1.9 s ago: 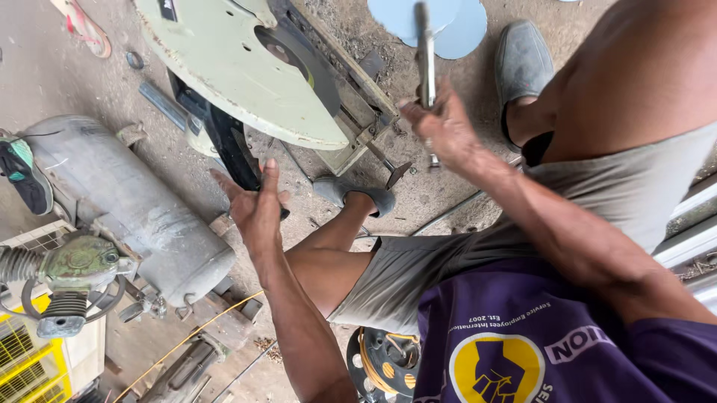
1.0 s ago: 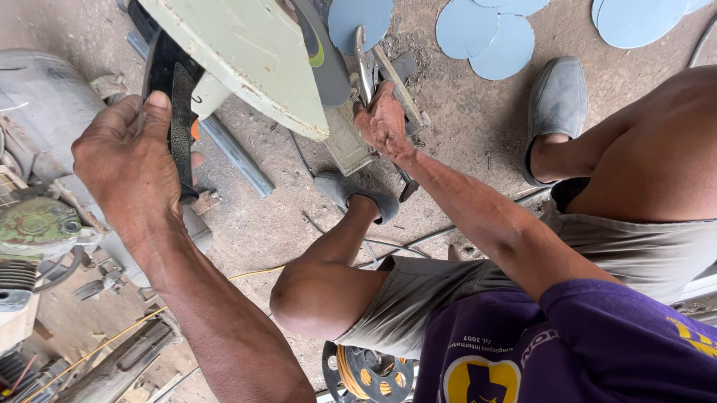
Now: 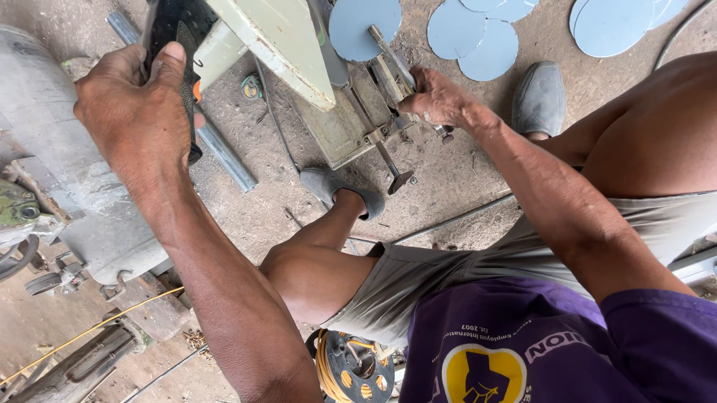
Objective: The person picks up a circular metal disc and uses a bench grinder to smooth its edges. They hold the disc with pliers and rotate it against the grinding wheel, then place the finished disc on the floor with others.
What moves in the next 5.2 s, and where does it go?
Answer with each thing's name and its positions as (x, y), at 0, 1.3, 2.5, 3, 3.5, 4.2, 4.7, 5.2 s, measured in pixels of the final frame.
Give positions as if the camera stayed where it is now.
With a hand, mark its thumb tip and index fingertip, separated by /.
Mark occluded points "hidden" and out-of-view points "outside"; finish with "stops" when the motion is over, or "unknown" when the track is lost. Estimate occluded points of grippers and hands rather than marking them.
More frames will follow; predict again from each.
light blue metal disc: (365, 25) (374, 42) (378, 60) (383, 41) (377, 50) (384, 20) (375, 33) (362, 36)
steel locking pliers: (403, 76) (378, 98) (439, 85) (446, 63) (441, 48) (412, 79) (377, 96) (379, 95)
pale green chop saw head with black handle: (252, 31) (277, 48) (276, 55) (276, 48) (276, 49) (272, 47) stops
left hand: (175, 45)/(163, 44) (244, 123)/(206, 106) (245, 121)/(208, 105) (249, 119)/(207, 102) (252, 123)/(211, 104) (252, 120)/(212, 102) (252, 125)/(211, 107) (254, 121)/(207, 106)
right hand: (398, 108)/(404, 90) (368, 119)/(378, 117) (443, 115)/(437, 96) (454, 77)/(452, 64) (444, 67)/(438, 54) (407, 103)/(410, 83) (367, 117)/(377, 108) (370, 119)/(378, 105)

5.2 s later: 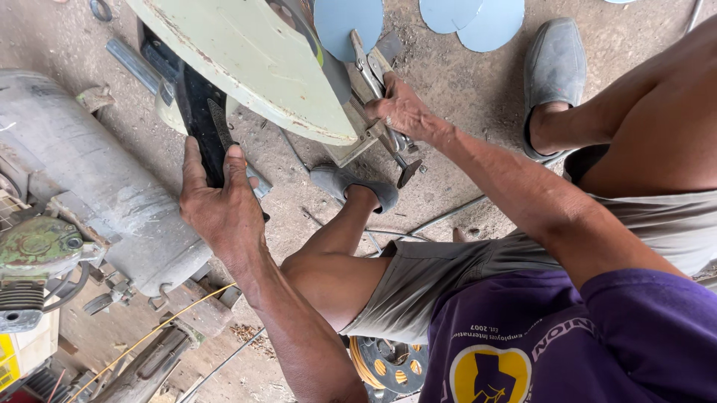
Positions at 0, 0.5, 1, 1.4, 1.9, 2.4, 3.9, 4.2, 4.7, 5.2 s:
light blue metal disc: (348, 25) (356, 31) (360, 30) (360, 30) (364, 27) (357, 26) (361, 39) (357, 32) (355, 23) (352, 25)
steel locking pliers: (375, 85) (395, 87) (383, 94) (384, 93) (388, 95) (381, 96) (428, 67) (419, 66) (376, 85) (394, 79)
right hand: (370, 112)/(376, 95) (388, 116)/(389, 96) (374, 120)/(380, 105) (376, 119)/(384, 107) (380, 119)/(384, 105) (373, 119)/(380, 109) (430, 95)/(431, 77) (417, 91)/(420, 81) (367, 109)/(368, 92) (391, 105)/(393, 93)

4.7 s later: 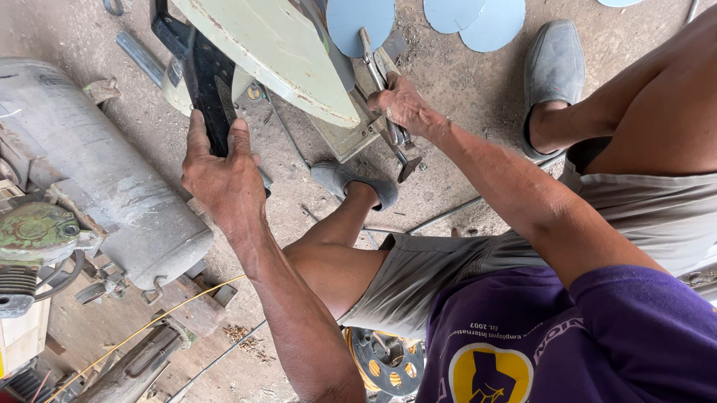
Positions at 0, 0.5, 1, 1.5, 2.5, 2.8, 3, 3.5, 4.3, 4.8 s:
light blue metal disc: (361, 20) (358, 22) (367, 30) (367, 33) (366, 23) (370, 31) (373, 36) (373, 29) (374, 15) (366, 23)
steel locking pliers: (379, 82) (397, 76) (418, 75) (434, 52) (419, 19) (418, 13) (416, 8) (416, 4) (420, 16) (420, 6)
right hand: (370, 105)/(371, 89) (393, 101)/(396, 90) (405, 101)/(404, 91) (441, 78)/(442, 64) (441, 20)/(429, 5) unknown

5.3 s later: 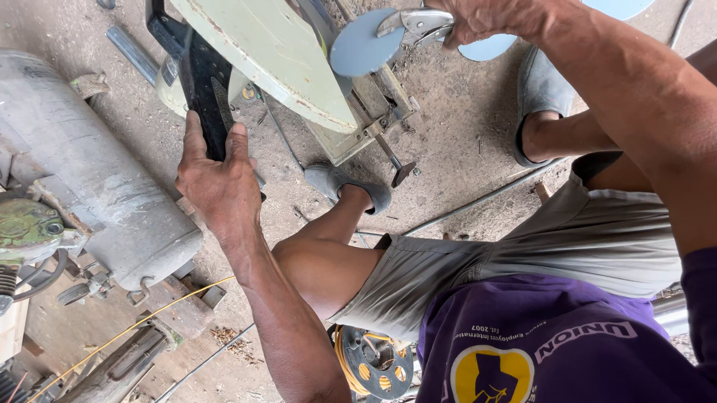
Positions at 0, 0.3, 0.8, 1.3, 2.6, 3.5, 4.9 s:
light blue metal disc: (366, 44) outside (355, 11) (357, 21) (364, 14) (356, 20) (359, 26)
steel locking pliers: (431, 21) (428, 31) (398, 32) (377, 69) (386, 64) (400, 50) (405, 53)
right hand: (439, 42)/(432, 19) (433, 44)/(425, 28) (408, 42)/(405, 36) (384, 84)/(382, 59) (390, 81)/(388, 64) (411, 63)/(399, 49) (416, 65)/(406, 53)

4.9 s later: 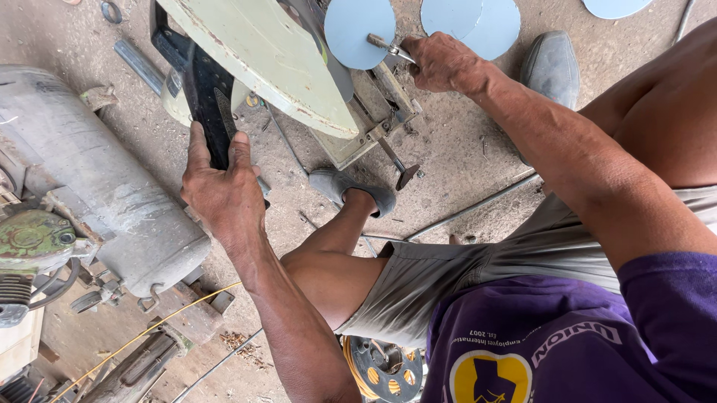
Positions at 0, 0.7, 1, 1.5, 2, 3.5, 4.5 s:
light blue metal disc: (360, 31) (360, 32) (376, 51) (357, 45) outside (360, 36) (364, 39)
steel locking pliers: (406, 56) (409, 55) (426, 58) (409, 78) (458, 35) (406, 65) (416, 51)
right hand: (417, 68)/(407, 56) (425, 71)/(412, 57) (446, 65)/(433, 56) (419, 82)/(414, 53) (451, 55)/(449, 32) (418, 77)/(400, 61) (430, 65)/(417, 54)

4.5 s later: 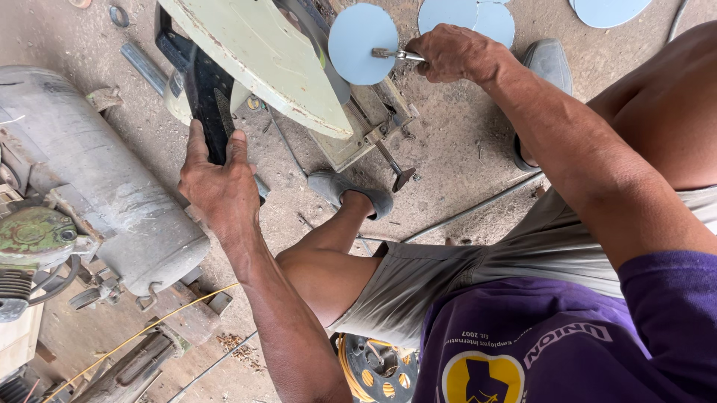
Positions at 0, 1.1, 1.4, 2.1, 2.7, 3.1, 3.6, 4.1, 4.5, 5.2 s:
light blue metal disc: (363, 45) (377, 52) (379, 26) (358, 35) (349, 23) (371, 37) (369, 51) (364, 43) (369, 48) (356, 37)
steel locking pliers: (413, 57) (431, 33) (438, 44) (388, 81) (365, 72) (397, 93) (370, 114) (368, 107) (383, 114) (370, 101)
right hand: (427, 71)/(414, 60) (444, 36)/(437, 24) (438, 67)/(448, 37) (387, 72)/(388, 80) (373, 108)/(371, 63) (390, 106)/(396, 85) (363, 127)/(380, 113) (362, 118)/(375, 106) (375, 128)/(380, 108) (363, 103)/(369, 100)

